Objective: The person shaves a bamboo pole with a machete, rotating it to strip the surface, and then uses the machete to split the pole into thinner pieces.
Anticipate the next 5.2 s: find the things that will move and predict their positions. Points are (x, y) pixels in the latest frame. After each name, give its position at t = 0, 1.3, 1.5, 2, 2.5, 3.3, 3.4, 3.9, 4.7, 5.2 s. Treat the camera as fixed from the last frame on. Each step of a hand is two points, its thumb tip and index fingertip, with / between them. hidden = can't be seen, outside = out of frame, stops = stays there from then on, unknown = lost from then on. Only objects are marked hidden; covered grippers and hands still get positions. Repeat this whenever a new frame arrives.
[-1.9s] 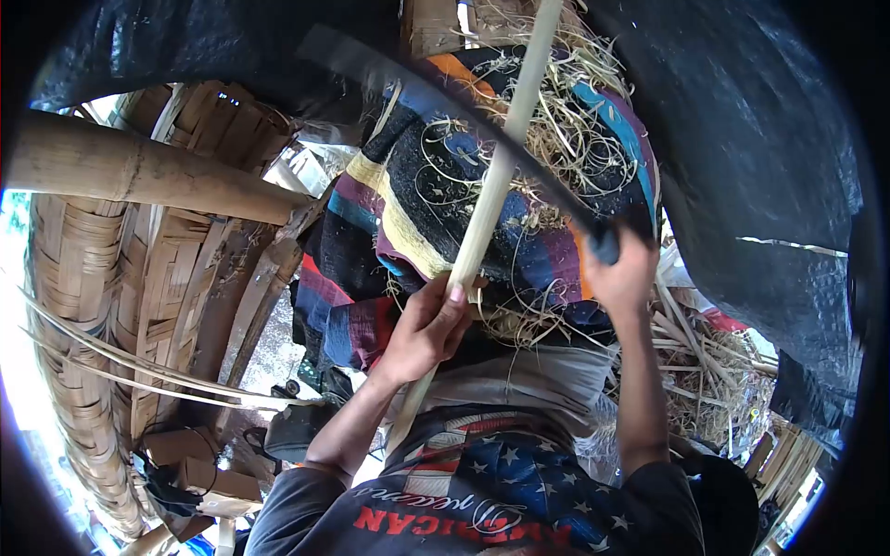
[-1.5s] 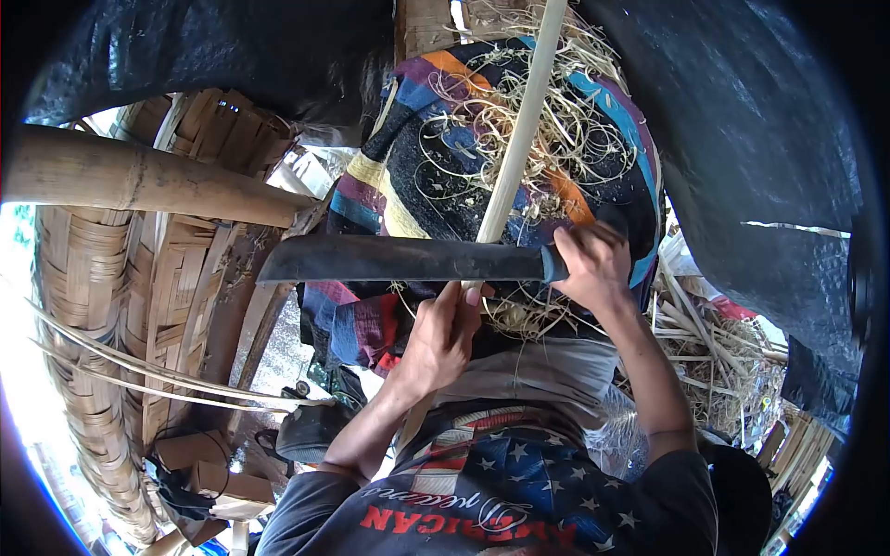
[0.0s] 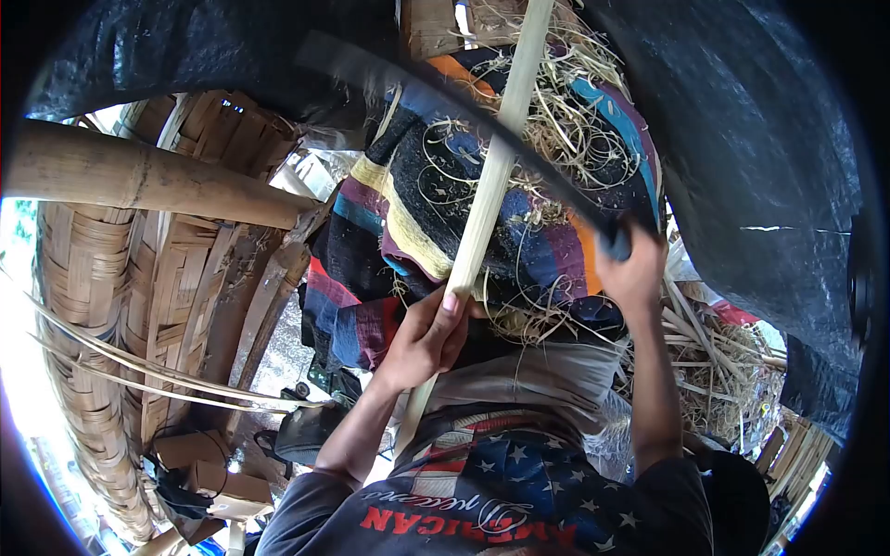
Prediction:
black machete with blue handle: (489, 129) (556, 123) (467, 189) (441, 270) (589, 78) (505, 145) (549, 87) (434, 273) (595, 69) (434, 262)
pale bamboo strip: (483, 215) (468, 215) (468, 223) (489, 225) (490, 226) (492, 245) (494, 244) (490, 233) (495, 243) (484, 226)
left hand: (454, 293)/(477, 315) (427, 263)/(477, 265) (464, 280)/(495, 283) (484, 291)/(485, 273) (469, 296)/(493, 298) (495, 322)/(496, 307) (495, 319)/(495, 308) (500, 307)/(498, 272) (496, 336)/(498, 312) (493, 309)/(496, 275)
right hand: (596, 238)/(611, 234) (604, 251)/(618, 258) (575, 273)/(592, 269) (557, 276)/(567, 256) (633, 192)/(646, 188) (600, 225)/(614, 202) (624, 200)/(639, 188) (544, 288)/(558, 272) (643, 176)/(657, 173) (552, 288)/(559, 264)

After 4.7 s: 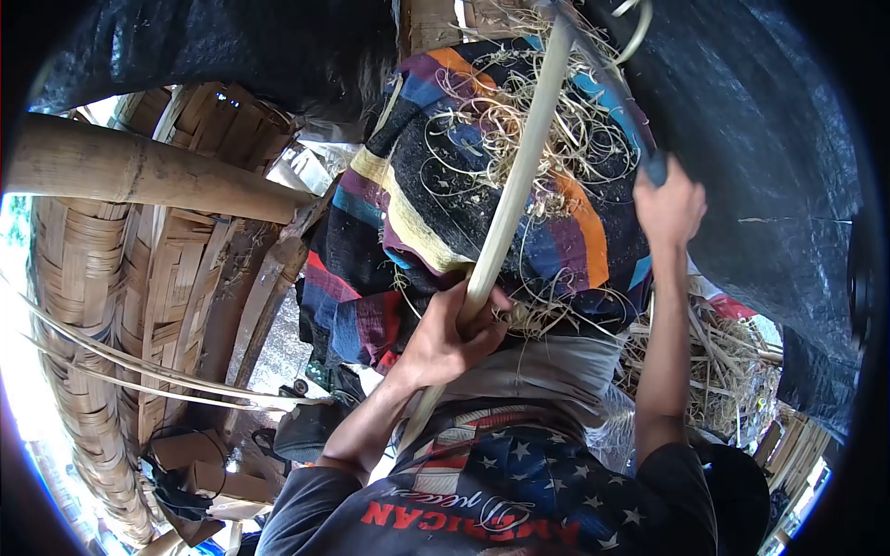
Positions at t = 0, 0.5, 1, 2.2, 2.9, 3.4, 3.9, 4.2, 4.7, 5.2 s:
black machete with blue handle: (598, 63) (437, 254) (644, 64) (483, 200) (611, 62) (454, 267) (506, 137) (457, 261) (527, 108) (447, 274)
pale bamboo strip: (501, 234) (489, 216) (493, 228) (503, 232) (506, 233) (515, 227) (516, 230) (516, 228) (508, 235) (508, 232)
left hand: (502, 328)/(505, 304) (500, 301)/(502, 266) (497, 323)/(493, 308) (512, 306)/(508, 296) (500, 319)/(498, 311) (508, 311)/(508, 290) (515, 313)/(512, 305) (506, 306)/(509, 283) (504, 307)/(504, 300) (496, 301)/(500, 278)
right hand: (646, 169)/(659, 166) (556, 280)/(563, 256) (661, 173)/(671, 176) (598, 259)/(611, 251) (638, 172)/(649, 173) (569, 258)/(583, 248) (605, 240)/(620, 238) (567, 276)/(583, 260) (605, 221)/(620, 221) (558, 280)/(578, 273)

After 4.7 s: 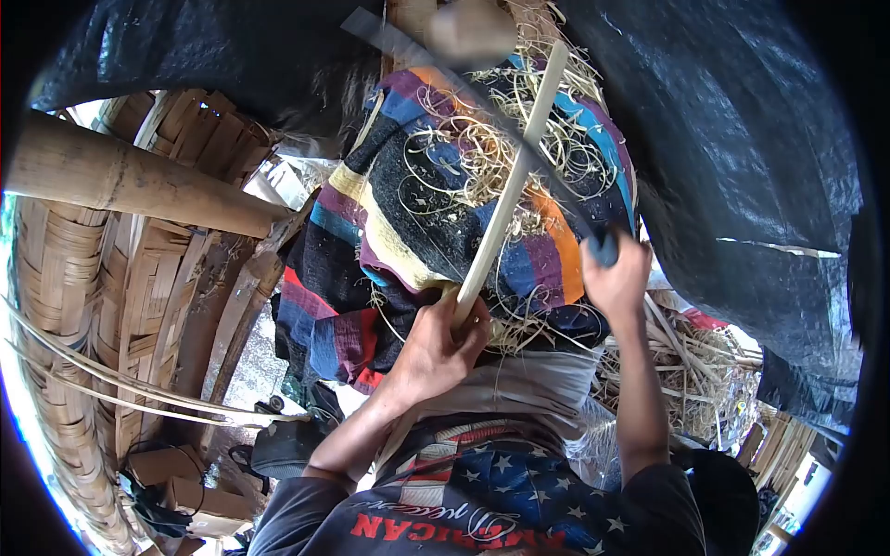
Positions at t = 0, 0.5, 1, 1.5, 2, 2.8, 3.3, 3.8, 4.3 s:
black machete with blue handle: (508, 129) (424, 293) (587, 90) (463, 253) (468, 267) (454, 283) (462, 297) (523, 199) (644, 129)
pale bamboo strip: (485, 256) (486, 253) (504, 246) (511, 236) (509, 241) (510, 255) (527, 265) (515, 255) (540, 276)
left hand: (482, 327)/(482, 319) (474, 320)/(478, 298) (493, 328)/(498, 320) (497, 322)/(503, 311) (490, 337)/(494, 317) (499, 330)/(504, 305) (501, 340)/(511, 311) (506, 330)/(506, 320) (513, 363)/(512, 353)
right hand: (581, 241)/(597, 241) (535, 299)/(554, 291) (634, 215)/(646, 216) (563, 307)/(576, 297) (566, 275)/(582, 268) (557, 314)/(570, 294) (569, 286)/(584, 285) (601, 277)/(617, 253) (664, 235)/(683, 228)

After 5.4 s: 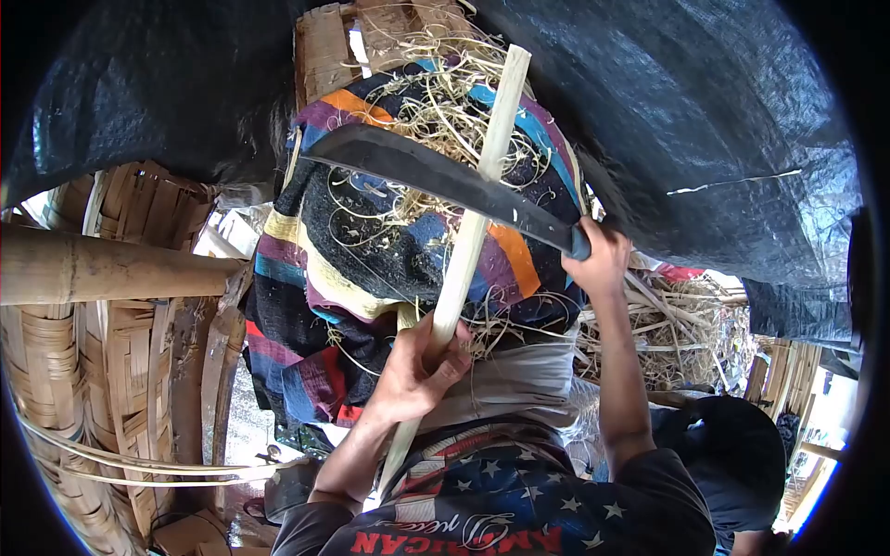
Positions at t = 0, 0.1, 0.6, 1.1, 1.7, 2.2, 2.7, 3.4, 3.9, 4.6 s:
black machete with blue handle: (462, 188) (454, 186) (449, 200) (563, 118) (448, 306) (421, 314) (453, 194) (418, 242) (485, 119) (409, 265)
pale bamboo strip: (459, 275) (457, 272) (450, 273) (489, 282) (497, 250) (488, 274) (466, 273) (450, 278) (452, 296) (443, 286)
left hand: (468, 356)/(466, 334) (463, 347)/(464, 331) (461, 349)/(460, 336) (488, 366)/(483, 354) (496, 365)/(492, 332) (484, 352)/(487, 323) (471, 353)/(469, 340) (464, 335)/(461, 326) (456, 353)/(451, 340) (455, 331)/(449, 310)
right hand: (566, 244)/(577, 222) (559, 253)/(569, 230) (559, 256)/(569, 229) (590, 230)/(602, 224) (543, 331)/(556, 300) (535, 338)/(544, 315) (563, 261)/(572, 232) (525, 272)/(540, 270) (556, 221)/(569, 211) (528, 241)/(542, 236)

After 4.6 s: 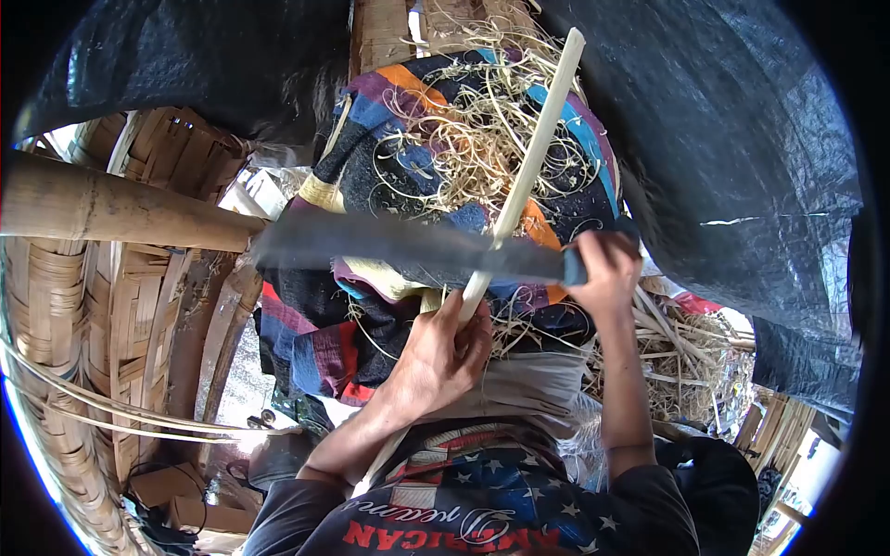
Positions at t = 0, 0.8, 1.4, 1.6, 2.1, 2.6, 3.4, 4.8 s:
black machete with blue handle: (445, 252) (532, 122) (534, 107) (523, 120) (512, 165) (402, 292) (431, 300) (412, 281)
pale bamboo strip: (480, 279) (464, 281) (468, 299) (469, 292) (457, 291) (485, 282) (503, 270) (477, 260)
left hand: (484, 327)/(482, 305) (466, 347)/(463, 338) (467, 365)/(455, 355) (470, 362)/(465, 352) (440, 323)/(464, 331) (448, 307)/(479, 321) (478, 314)/(498, 301) (460, 307)/(476, 315)
right hand: (567, 248)/(583, 245) (595, 219)/(607, 218) (603, 203)/(614, 189) (598, 218)/(610, 199) (594, 287)/(610, 273) (537, 327)/(550, 321) (552, 284)/(569, 285) (528, 290)/(547, 280)

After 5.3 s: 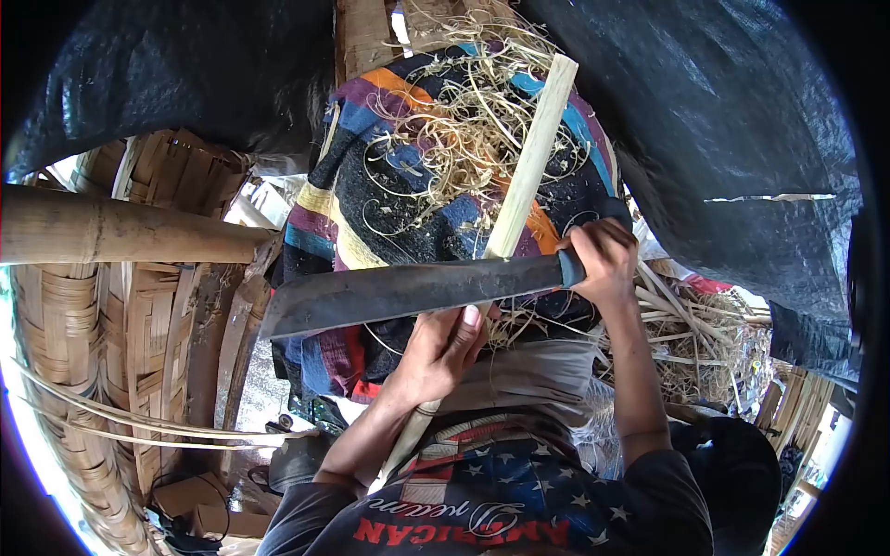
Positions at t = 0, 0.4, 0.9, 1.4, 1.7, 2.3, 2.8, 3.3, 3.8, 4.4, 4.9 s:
black machete with blue handle: (445, 286) (612, 86) (411, 278) (598, 79) (593, 125) (431, 290) (543, 64) (394, 259) (413, 275) (409, 191) (399, 286)
pale bamboo strip: (498, 254) (450, 280) (475, 259) (478, 300) (461, 279) (475, 262) (452, 311) (443, 293) (451, 299) (427, 283) (437, 304)
left hand: (476, 308)/(492, 319) (437, 311)/(462, 321) (456, 317)/(483, 328) (460, 347)/(479, 354) (444, 313)/(476, 328) (452, 326)/(477, 338) (438, 349)/(460, 357) (438, 326)/(461, 330) (450, 336)/(459, 337) (420, 324)/(445, 329) (436, 336)/(444, 334)
right hand: (564, 245)/(575, 245) (650, 200)/(661, 201) (541, 290)/(548, 266) (640, 177)/(651, 175) (619, 212)/(631, 209) (540, 259)/(555, 241) (618, 168)/(633, 145) (531, 279)/(540, 264) (530, 245)/(536, 220) (529, 242)/(544, 228) (516, 245)/(523, 228)

